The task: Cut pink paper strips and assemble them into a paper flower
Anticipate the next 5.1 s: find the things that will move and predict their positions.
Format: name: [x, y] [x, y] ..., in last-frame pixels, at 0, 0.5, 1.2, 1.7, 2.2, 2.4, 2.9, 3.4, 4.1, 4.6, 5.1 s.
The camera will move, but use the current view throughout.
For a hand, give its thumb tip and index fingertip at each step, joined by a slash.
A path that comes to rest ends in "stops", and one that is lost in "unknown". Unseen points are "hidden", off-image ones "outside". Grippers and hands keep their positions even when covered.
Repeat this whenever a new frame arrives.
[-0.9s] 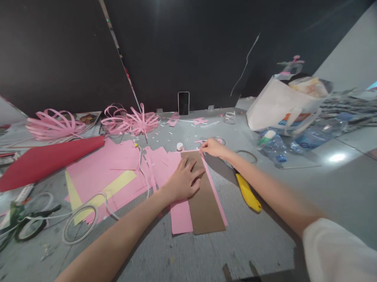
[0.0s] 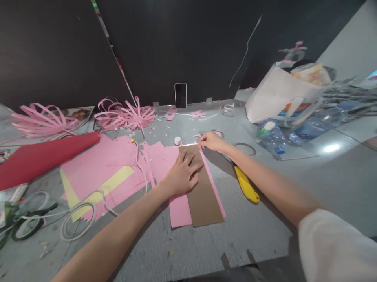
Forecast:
single pink paper strip: [211, 179] [220, 175] [219, 176] [217, 175] [217, 175] [223, 169] [222, 168] [216, 173] [214, 172] [214, 172] [207, 173]
fan of joined pink paper strips: [148, 164] [148, 164] [148, 164] [148, 164] [148, 164] [148, 164] [148, 164] [148, 164] [155, 169] [155, 170] [169, 165]
left hand: [196, 173]/[204, 166] [196, 174]/[203, 166] [186, 154]/[187, 155] [187, 155]/[187, 158] [185, 154]/[185, 156] [184, 155]/[185, 156] [163, 149]/[163, 144] [143, 144]/[139, 144] [145, 147]/[140, 140] [147, 144]/[142, 137] [170, 133]/[165, 131]
right hand: [200, 144]/[201, 148] [201, 142]/[206, 145] [190, 151]/[190, 152] [189, 156]/[188, 156] [189, 153]/[189, 160] [190, 157]/[192, 161] [192, 151]/[193, 153] [192, 147]/[193, 151] [191, 149]/[191, 152] [190, 148]/[191, 152] [186, 142]/[187, 146]

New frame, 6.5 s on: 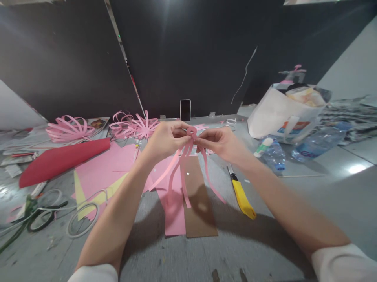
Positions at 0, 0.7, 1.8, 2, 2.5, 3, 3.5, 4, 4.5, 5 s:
single pink paper strip: [207, 172] [208, 173] [207, 172] [207, 172] [205, 172] [204, 170] [202, 167] [202, 163] [194, 137] [193, 136]
fan of joined pink paper strips: [177, 163] [178, 163] [181, 163] [180, 161] [180, 161] [181, 161] [181, 161] [181, 159] [176, 153] [175, 152]
left hand: [195, 137]/[196, 134] [196, 137]/[196, 136] [195, 136]/[196, 133] [196, 136]/[196, 133] [195, 132]/[197, 132] [194, 132]/[197, 131] [196, 133]/[196, 133] [195, 130]/[195, 129] [184, 119]/[184, 116] [185, 116]/[182, 113]
right hand: [193, 140]/[195, 148] [192, 139]/[195, 148] [193, 137]/[196, 147] [193, 136]/[196, 146] [193, 136]/[195, 146] [193, 136]/[197, 147] [192, 136]/[197, 148] [193, 136]/[193, 147] [190, 137]/[188, 145] [190, 138]/[187, 147]

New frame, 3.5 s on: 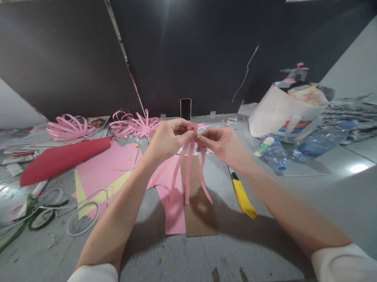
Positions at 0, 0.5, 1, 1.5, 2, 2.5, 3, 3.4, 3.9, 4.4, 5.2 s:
single pink paper strip: [203, 166] [203, 162] [195, 136] [193, 134] [194, 131] [201, 130] [204, 152] [204, 160] [200, 130] stops
fan of joined pink paper strips: [181, 160] [182, 158] [178, 151] [177, 151] [178, 148] [177, 150] [179, 152] [181, 152] [186, 149] [184, 150] [178, 152]
left hand: [196, 132]/[197, 132] [196, 128]/[195, 128] [185, 117]/[185, 114] [185, 114]/[183, 112] [184, 116]/[184, 113] [189, 121]/[188, 119] [192, 124]/[193, 121] [194, 125]/[196, 124] [197, 124]/[196, 121] [195, 123]/[196, 122] [195, 126]/[196, 122]
right hand: [193, 135]/[197, 147] [193, 135]/[194, 146] [191, 136]/[188, 144] [191, 137]/[187, 146] [193, 135]/[191, 148] [197, 131]/[200, 139] [191, 133]/[193, 141] [191, 136]/[194, 143] [201, 126]/[203, 137] stops

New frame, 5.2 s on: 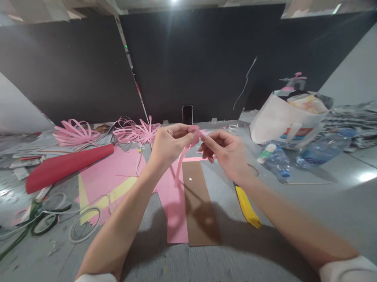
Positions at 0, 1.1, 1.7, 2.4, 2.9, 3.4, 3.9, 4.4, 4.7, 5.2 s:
single pink paper strip: [203, 137] [201, 146] [199, 145] [210, 192] [212, 213] [201, 216] [214, 217] [219, 221] [216, 219] [213, 219]
fan of joined pink paper strips: [181, 158] [186, 150] [182, 156] [179, 193] [180, 209] [179, 206] stops
left hand: [198, 134]/[199, 130] [194, 132]/[193, 130] [190, 127]/[188, 124] [191, 158]/[187, 159] [191, 171]/[188, 172] [191, 170]/[191, 169] stops
right hand: [202, 135]/[204, 146] [190, 152]/[184, 159] [194, 148]/[178, 167] [198, 185]/[200, 194] [206, 232]/[225, 258] [196, 177]/[199, 179] [197, 186]/[197, 184] [197, 187]/[195, 184] [197, 187]/[193, 184] [194, 187]/[194, 188]

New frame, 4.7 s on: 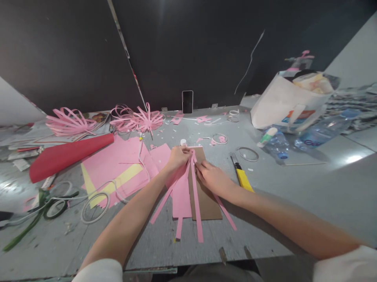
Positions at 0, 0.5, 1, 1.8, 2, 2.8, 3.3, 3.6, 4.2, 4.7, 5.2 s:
single pink paper strip: [218, 199] [215, 199] [212, 196] [213, 194] [216, 199] [217, 203] [218, 207] [213, 206] [209, 205] [184, 186] [165, 168]
fan of joined pink paper strips: [183, 187] [183, 187] [182, 187] [183, 186] [182, 184] [182, 185] [183, 187] [182, 186] [175, 191] [149, 189] [151, 183]
left hand: [193, 154]/[193, 153] [193, 153]/[193, 153] [193, 153]/[194, 152] [195, 151]/[193, 151] [200, 152]/[195, 151] [202, 155]/[200, 156] [200, 158]/[197, 157] [200, 158]/[199, 158] [189, 158]/[188, 156] [156, 154]/[155, 152] [154, 154]/[158, 148]
right hand: [199, 171]/[195, 169] [197, 171]/[196, 172] [199, 170]/[194, 167] [200, 163]/[199, 163] [201, 157]/[200, 157] [202, 152]/[204, 160] [200, 155]/[203, 161] [200, 154]/[204, 163] [201, 158]/[201, 164] [201, 160]/[200, 164] [207, 157]/[203, 160]

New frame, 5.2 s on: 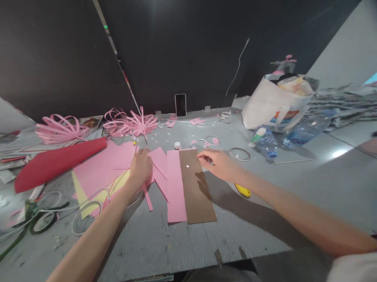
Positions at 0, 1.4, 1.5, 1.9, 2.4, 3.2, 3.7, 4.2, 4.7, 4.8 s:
fan of joined pink paper strips: [145, 188] [137, 169] stops
left hand: [149, 158]/[152, 151] [175, 176]/[180, 173] [175, 177]/[181, 172] [176, 177]/[183, 168] [176, 177]/[184, 169] [177, 177]/[185, 170] [178, 178]/[187, 170] [197, 209]/[200, 185] stops
right hand: [200, 159]/[196, 162] [202, 196]/[195, 173] [202, 196]/[194, 173] [201, 196]/[193, 173] [202, 196]/[193, 173] [202, 196]/[194, 172] [202, 196]/[194, 172] [203, 192]/[195, 169] unknown

